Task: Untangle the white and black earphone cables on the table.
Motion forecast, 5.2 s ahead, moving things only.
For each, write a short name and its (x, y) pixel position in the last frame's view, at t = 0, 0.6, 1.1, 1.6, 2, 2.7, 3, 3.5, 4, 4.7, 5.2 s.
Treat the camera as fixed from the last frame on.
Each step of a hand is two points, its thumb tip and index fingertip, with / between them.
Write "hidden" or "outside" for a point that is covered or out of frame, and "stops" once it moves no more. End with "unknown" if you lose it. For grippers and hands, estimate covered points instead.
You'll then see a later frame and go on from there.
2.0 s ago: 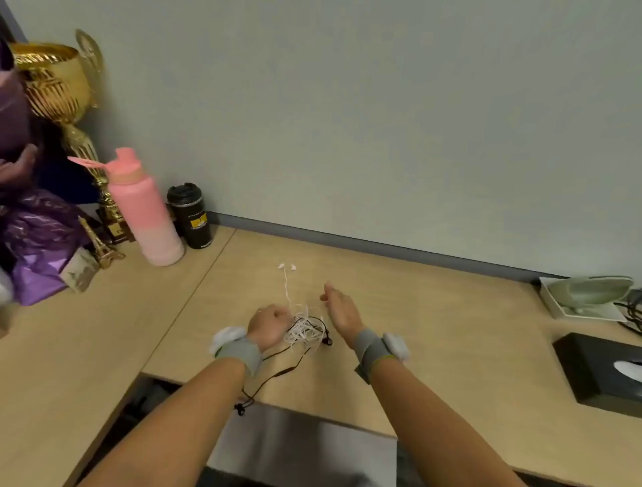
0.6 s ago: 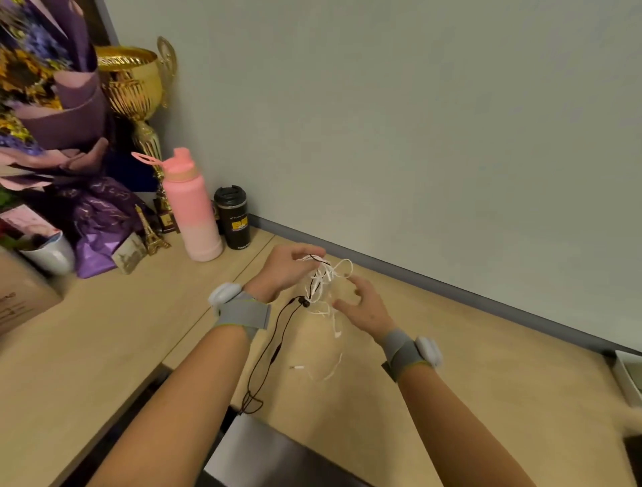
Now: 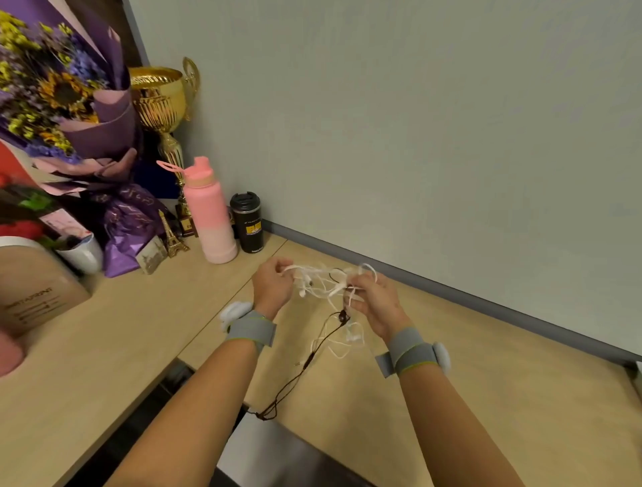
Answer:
white earphone cables: (326, 286) (317, 267) (336, 254) (351, 242) (327, 319) (308, 296) (313, 291) (331, 299) (323, 310) (325, 248) (325, 265)
black earphone cable: (309, 359) (280, 356) (290, 360) (290, 364) (273, 353) (273, 371) (273, 371) (273, 371) (285, 355) (292, 286) (336, 312)
left hand: (289, 273)/(291, 265) (316, 231)/(321, 235) (280, 248)/(275, 249) (316, 315)/(314, 325) (308, 287)/(303, 293) (305, 204)/(320, 204) (313, 180)/(327, 181) (345, 305)/(328, 272) (315, 266)/(321, 277) (321, 162)/(323, 169) (268, 105)/(276, 112)
right hand: (348, 281)/(356, 280) (324, 272)/(326, 261) (355, 233)/(343, 239) (380, 198)/(368, 191) (351, 268)/(373, 255) (306, 314)/(320, 300) (302, 288)/(300, 297) (356, 185)/(336, 199) (376, 179)/(366, 183) (353, 201)/(346, 204) (386, 248)/(383, 255)

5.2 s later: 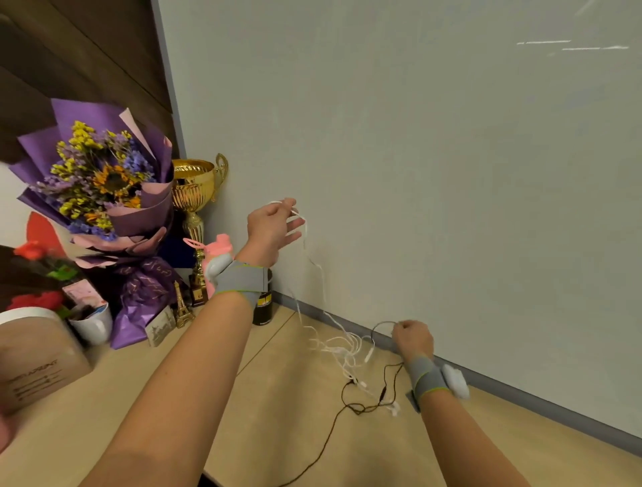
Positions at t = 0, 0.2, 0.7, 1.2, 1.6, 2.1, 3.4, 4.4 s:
white earphone cables: (341, 346) (323, 371) (335, 343) (335, 307) (340, 356) (319, 337) (322, 338) (331, 346)
black earphone cable: (361, 404) (351, 433) (351, 433) (351, 433) (351, 433) (305, 431) (307, 422) (307, 422)
left hand: (293, 199)/(300, 205) (324, 221)/(337, 230) (312, 225)/(329, 236) (330, 390)/(326, 395) (330, 400)/(316, 391) (317, 322)/(316, 315) (282, 336)/(280, 339) (283, 361)/(286, 364)
right hand: (397, 326)/(395, 333) (364, 347)/(382, 334) (336, 275)/(324, 291) (373, 211)/(357, 225) (363, 260)/(353, 265) (344, 343)/(337, 336) (361, 312)/(355, 319) (405, 305)/(396, 302)

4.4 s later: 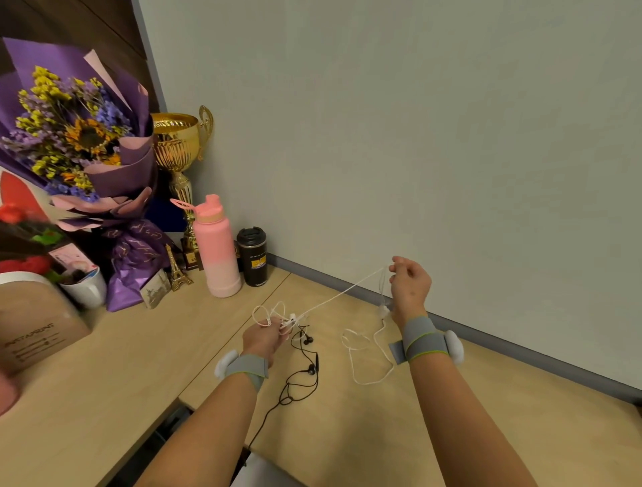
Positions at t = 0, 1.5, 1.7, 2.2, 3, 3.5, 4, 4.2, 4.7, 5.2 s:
white earphone cables: (326, 303) (326, 334) (339, 337) (339, 322) (360, 334) (355, 348) (365, 351) (361, 368) stops
black earphone cable: (304, 377) (304, 377) (304, 377) (305, 369) (310, 365) (313, 332) (286, 308) (285, 309) (283, 310) (303, 326)
left hand: (279, 318)/(282, 322) (277, 320)/(278, 324) (299, 302)/(303, 306) (323, 259)/(328, 255) (317, 280)/(325, 284) (326, 225)/(332, 228) (304, 242)/(311, 233) (309, 234)/(317, 226) (307, 231)/(314, 224) (301, 211)/(304, 206)
right hand: (399, 263)/(391, 260) (399, 255)/(395, 249) (369, 287)/(377, 276) (325, 278)/(321, 285) (368, 275)/(370, 282) (335, 274)/(327, 278) (369, 250)/(355, 269) (367, 259)/(354, 273) (355, 267)/(349, 273) (298, 282)/(293, 297)

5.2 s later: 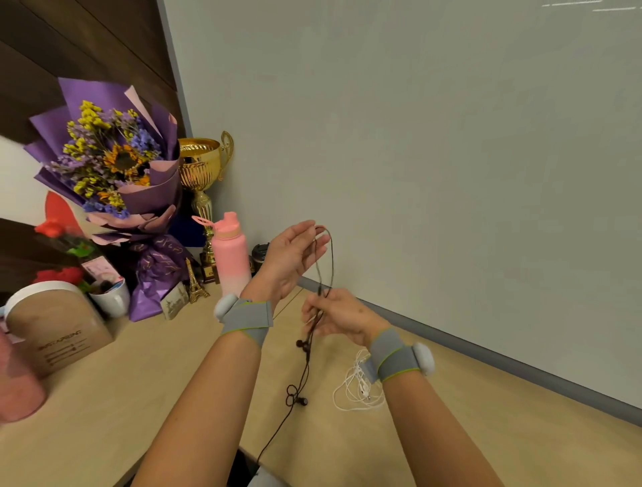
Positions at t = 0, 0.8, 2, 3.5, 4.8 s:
black earphone cable: (309, 336) (322, 310) (316, 325) (316, 357) (327, 392)
left hand: (311, 228)/(314, 223) (293, 324)/(291, 326) (292, 329)/(294, 324) (326, 309)/(327, 310) (283, 303)/(287, 293)
right hand: (307, 295)/(302, 310) (408, 258)/(389, 270) (398, 260)/(391, 259) (328, 290)/(328, 300) (320, 324)/(311, 329)

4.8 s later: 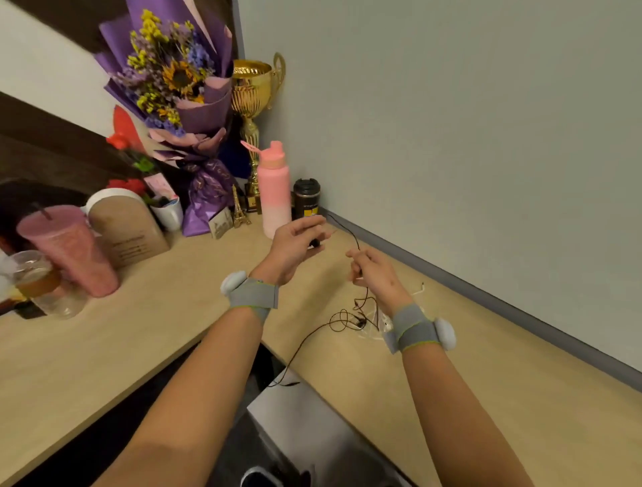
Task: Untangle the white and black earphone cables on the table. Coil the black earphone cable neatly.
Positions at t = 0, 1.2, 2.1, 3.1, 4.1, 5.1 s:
white earphone cables: (379, 319) (379, 319) (379, 319) (379, 319) (379, 319) (405, 344)
black earphone cable: (351, 313) (300, 346) (299, 343) (278, 383) (288, 336) (299, 348)
left hand: (321, 228)/(325, 220) (285, 355)/(286, 346) (290, 351)/(287, 332) (264, 338)/(278, 347) (288, 328)/(288, 332) (289, 331)/(288, 326)
right hand: (353, 253)/(344, 257) (316, 344)/(314, 339) (320, 336)/(317, 332) (301, 367)/(311, 361) (317, 343)/(312, 354) (378, 357)/(391, 345)

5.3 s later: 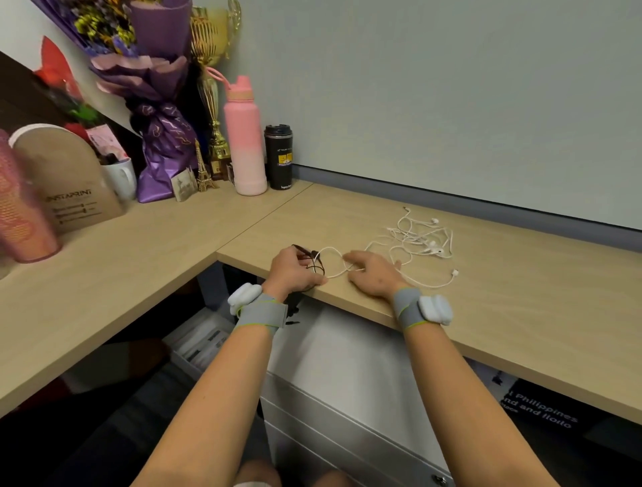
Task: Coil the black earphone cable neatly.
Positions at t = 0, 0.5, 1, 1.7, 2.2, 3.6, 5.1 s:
black earphone cable: (311, 261) (303, 267) (324, 267) (321, 250) (316, 247) (329, 272) (321, 261)
left hand: (328, 279)/(312, 259) (290, 259)/(285, 257) (310, 264)/(313, 263) (329, 237)/(334, 243) (325, 210)/(336, 220) (313, 235)/(322, 248) (321, 225)/(332, 233)
right hand: (349, 271)/(343, 258) (412, 256)/(408, 257) (362, 264)/(360, 241) (381, 266)/(379, 265) (317, 270)/(326, 246) (315, 214)/(325, 213) (356, 222)/(351, 203)

